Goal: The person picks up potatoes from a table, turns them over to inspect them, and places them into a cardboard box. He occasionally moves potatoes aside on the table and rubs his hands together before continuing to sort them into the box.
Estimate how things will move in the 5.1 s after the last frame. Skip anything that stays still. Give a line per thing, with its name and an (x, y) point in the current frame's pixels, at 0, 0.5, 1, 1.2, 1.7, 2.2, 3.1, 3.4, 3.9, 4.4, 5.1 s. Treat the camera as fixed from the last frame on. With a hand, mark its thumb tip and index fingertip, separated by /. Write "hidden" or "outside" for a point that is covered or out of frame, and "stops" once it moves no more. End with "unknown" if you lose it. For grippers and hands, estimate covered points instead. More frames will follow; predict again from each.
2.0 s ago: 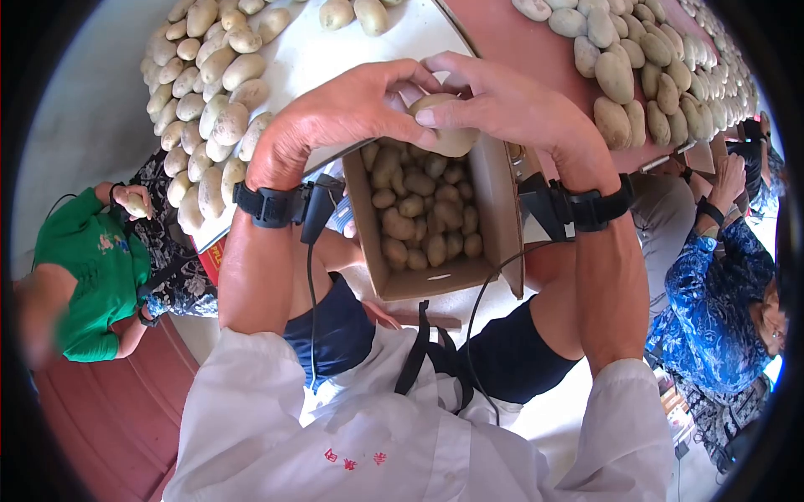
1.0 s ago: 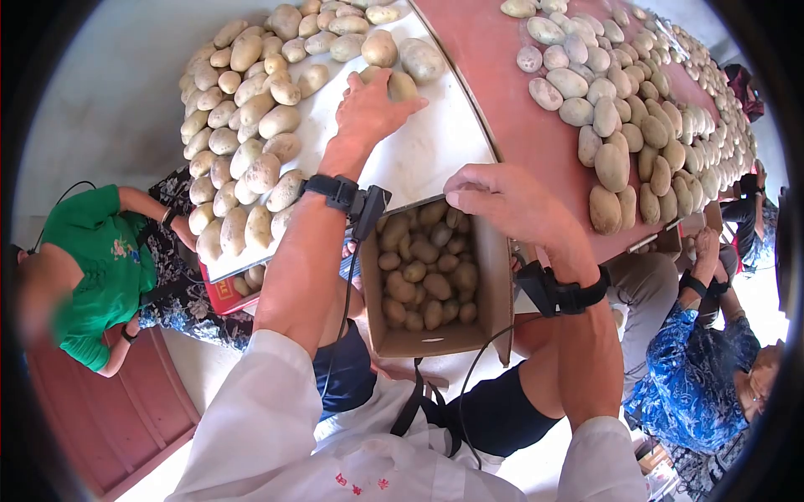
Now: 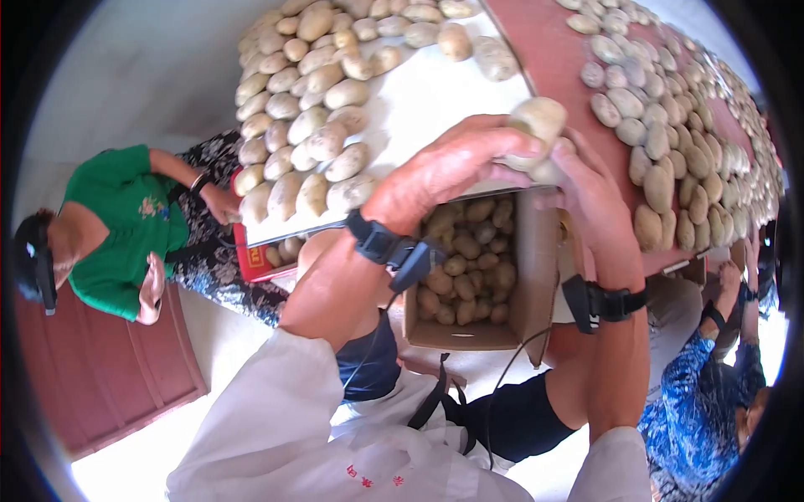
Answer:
small round pale potato: (549, 169) (563, 168) (544, 189) (535, 200) hidden hidden hidden hidden hidden hidden hidden
oblong yellowish potato: (533, 131) (497, 109) (463, 99) (453, 103) (466, 118) (501, 227) hidden hidden hidden hidden hidden
oval golden potato: (455, 41) (455, 41) (455, 41) (455, 41) (455, 41) (455, 41) (455, 41) (450, 44) (454, 72) (458, 103) (466, 114)
large long greyish potato: (495, 58) (495, 58) (495, 58) (495, 58) (495, 58) (495, 58) (495, 58) (487, 44) (505, 69) (536, 155) (539, 233)
left hand: (534, 139)/(541, 132) (510, 104)/(517, 105) (457, 58)/(479, 71) (449, 58)/(473, 66) (476, 68)/(496, 72) (541, 197)/(537, 206) (469, 98)/(482, 110) (454, 92)/(469, 105) (443, 79)/(458, 93) (477, 123)/(460, 98) (475, 131)/(461, 103)
right hand: (558, 142)/(543, 128) (569, 143)/(553, 136) (541, 174)/(528, 163) (531, 194)/(519, 176) (539, 176)/(526, 164) (561, 157)/(548, 149) (497, 82)/(507, 56) (443, 62)/(452, 29) (460, 91)/(451, 56) (508, 176)/(503, 129) (535, 224)/(527, 200)

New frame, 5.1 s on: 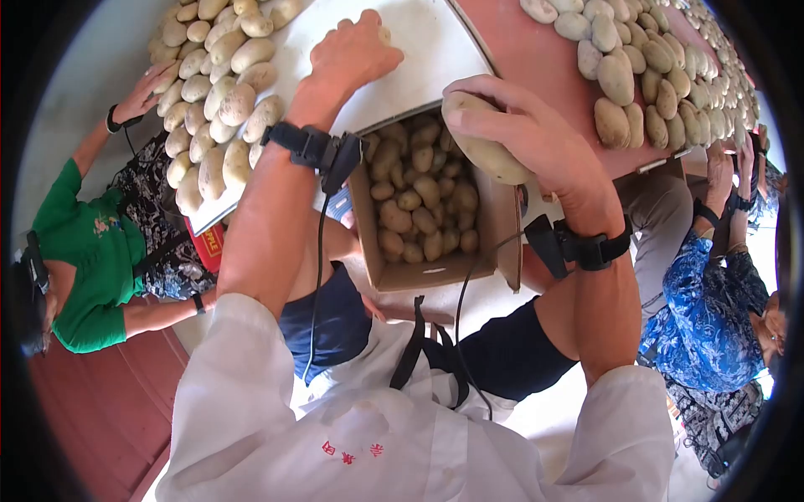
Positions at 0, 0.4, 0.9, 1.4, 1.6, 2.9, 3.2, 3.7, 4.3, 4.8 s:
oval golden potato: (378, 36) (381, 37) (434, 62) (433, 111) (408, 167) hidden hidden hidden hidden hidden
large long greyish potato: (485, 138) (462, 232) stops
left hand: (389, 48)/(370, 26) (385, 47)/(371, 27) (446, 43)/(448, 34) (443, 49)/(437, 61) (398, 17)/(398, 29) (335, 2)/(360, 16) (305, 0)/(329, 16) (322, 4)/(349, 13) outside/(340, 2) (290, 2)/(319, 4)
right hand: (460, 114)/(452, 97) (438, 196)/(438, 187) (434, 100)/(443, 79) (428, 114)/(429, 117) (407, 167)/(411, 172) (546, 59)/(520, 49) (567, 41)/(539, 31) (474, 39)/(460, 37) outside outside

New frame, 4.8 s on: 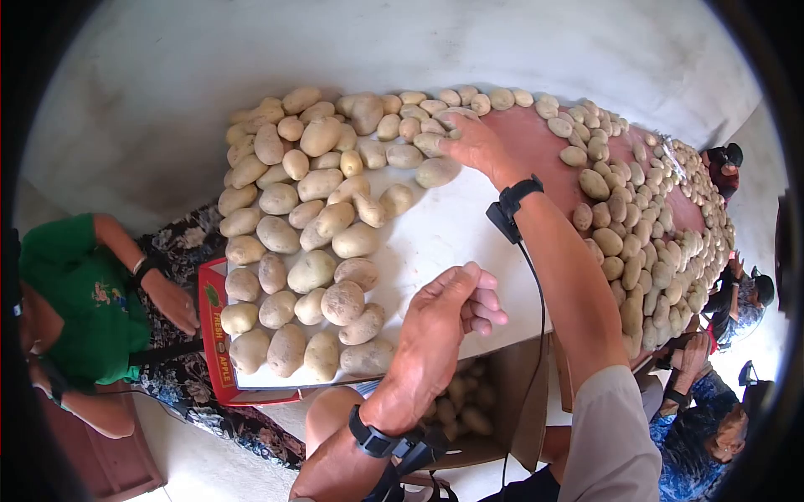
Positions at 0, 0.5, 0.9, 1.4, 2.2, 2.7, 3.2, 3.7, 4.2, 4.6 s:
oval pale beige potato: (437, 172) (437, 172) (431, 204) (449, 267) (457, 321) (444, 373) (493, 433) (484, 432) (490, 464) (490, 443)
small pale greyish potato: (432, 144) (431, 149) (433, 161) (456, 228) (487, 276) (520, 319) (530, 405) (509, 444) hidden hidden
knobby bent yellowish potato: (470, 149) (469, 155) (468, 160) (491, 228) (520, 273) (522, 346) (521, 432) (467, 491) (493, 475) (507, 459)
left hand: (465, 268)/(490, 286) (451, 283)/(481, 303) (413, 258)/(433, 259) (467, 289)/(434, 260) (470, 336)/(443, 302) (466, 378)/(439, 357) (512, 431)/(502, 413) (502, 426)/(486, 416) (510, 463)/(496, 445) (508, 451)/(502, 428)
right hand: (440, 142)/(447, 118) (421, 144)/(430, 121) (422, 183)/(430, 155) (448, 256)/(450, 224) (480, 308)/(484, 271) (506, 344)/(513, 305) (543, 425)/(522, 413) (471, 481)/(453, 466) (503, 465)/(482, 454) (524, 450)/(497, 435)

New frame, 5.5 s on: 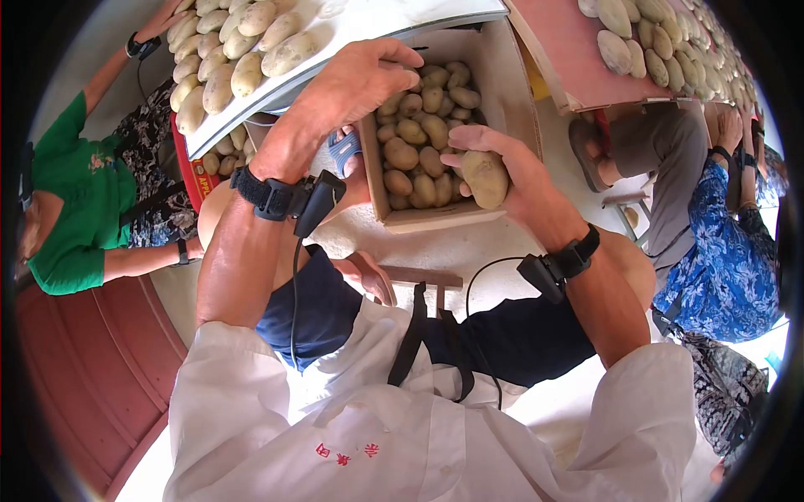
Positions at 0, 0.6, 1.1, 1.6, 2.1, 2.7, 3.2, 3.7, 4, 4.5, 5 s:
knobby bent yellowish potato: (484, 177) (465, 166) hidden hidden hidden hidden hidden hidden hidden hidden hidden
left hand: (412, 79)/(414, 66) (373, 34)/(373, 36) (398, 49)/(399, 50) (406, 19)/(406, 8) (632, 115)/outside (626, 62)/outside (643, 260)/(626, 94) (607, 141)/outside (605, 213)/(613, 81) (615, 258)/(613, 117) (602, 188)/(580, 74)
right hand: (474, 138)/(456, 137) (460, 183)/(470, 164) (423, 124)/(428, 108) outside outside outside outside unknown

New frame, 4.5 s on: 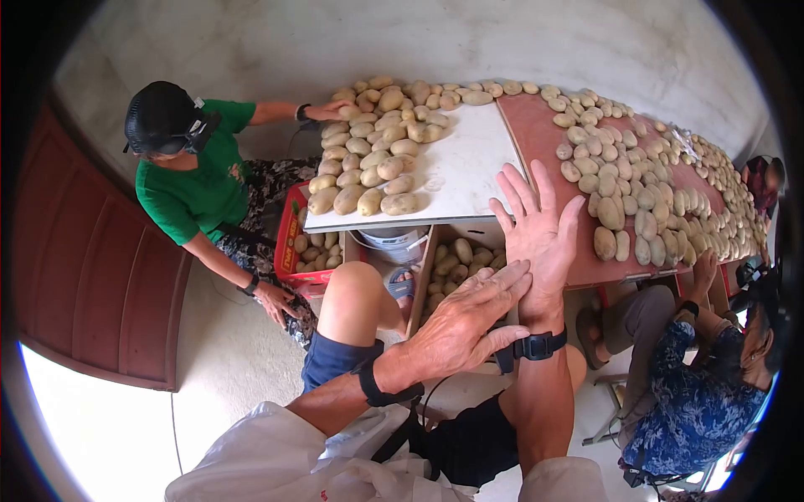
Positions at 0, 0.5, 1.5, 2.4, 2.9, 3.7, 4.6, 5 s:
left hand: (523, 338)/(527, 275) (522, 308)/(521, 259) (504, 310)/(505, 284) (537, 200)/(535, 229) (405, 138)/(418, 147) (360, 139)/(375, 139) (506, 222)/(511, 232) (510, 213)/(515, 226)
right hand: (587, 200)/(531, 164) (572, 200)/(523, 168) (526, 211)/(505, 181) (557, 198)/(519, 193) (595, 197)/(565, 184) (654, 223)/(632, 200) (575, 198)/(545, 192) (566, 196)/(534, 191)

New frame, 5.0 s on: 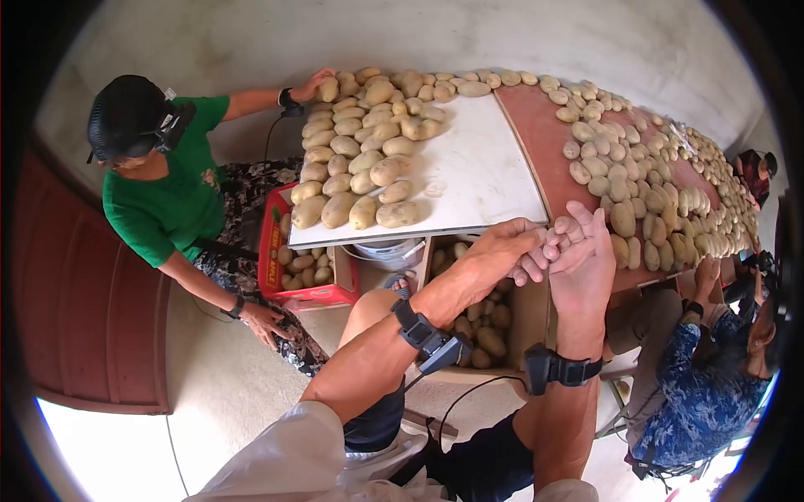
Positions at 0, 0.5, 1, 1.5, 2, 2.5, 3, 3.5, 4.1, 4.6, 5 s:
left hand: (542, 231)/(546, 245) (542, 237)/(548, 241) (543, 243)/(549, 247) (544, 248)/(549, 250) (543, 248)/(548, 250) (541, 248)/(547, 249) (541, 251)/(548, 251) (543, 253)/(549, 251) (543, 254)/(548, 252) (410, 177)/(407, 164) (391, 183)/(384, 158)
right hand: (606, 214)/(572, 207) (603, 214)/(570, 204) (601, 218)/(568, 209) (600, 223)/(569, 213) (597, 224)/(568, 213) (592, 222)/(565, 212) (597, 225)/(570, 211) (598, 226)/(572, 211) (598, 229)/(570, 217) (602, 225)/(577, 216) (599, 219)/(570, 212)

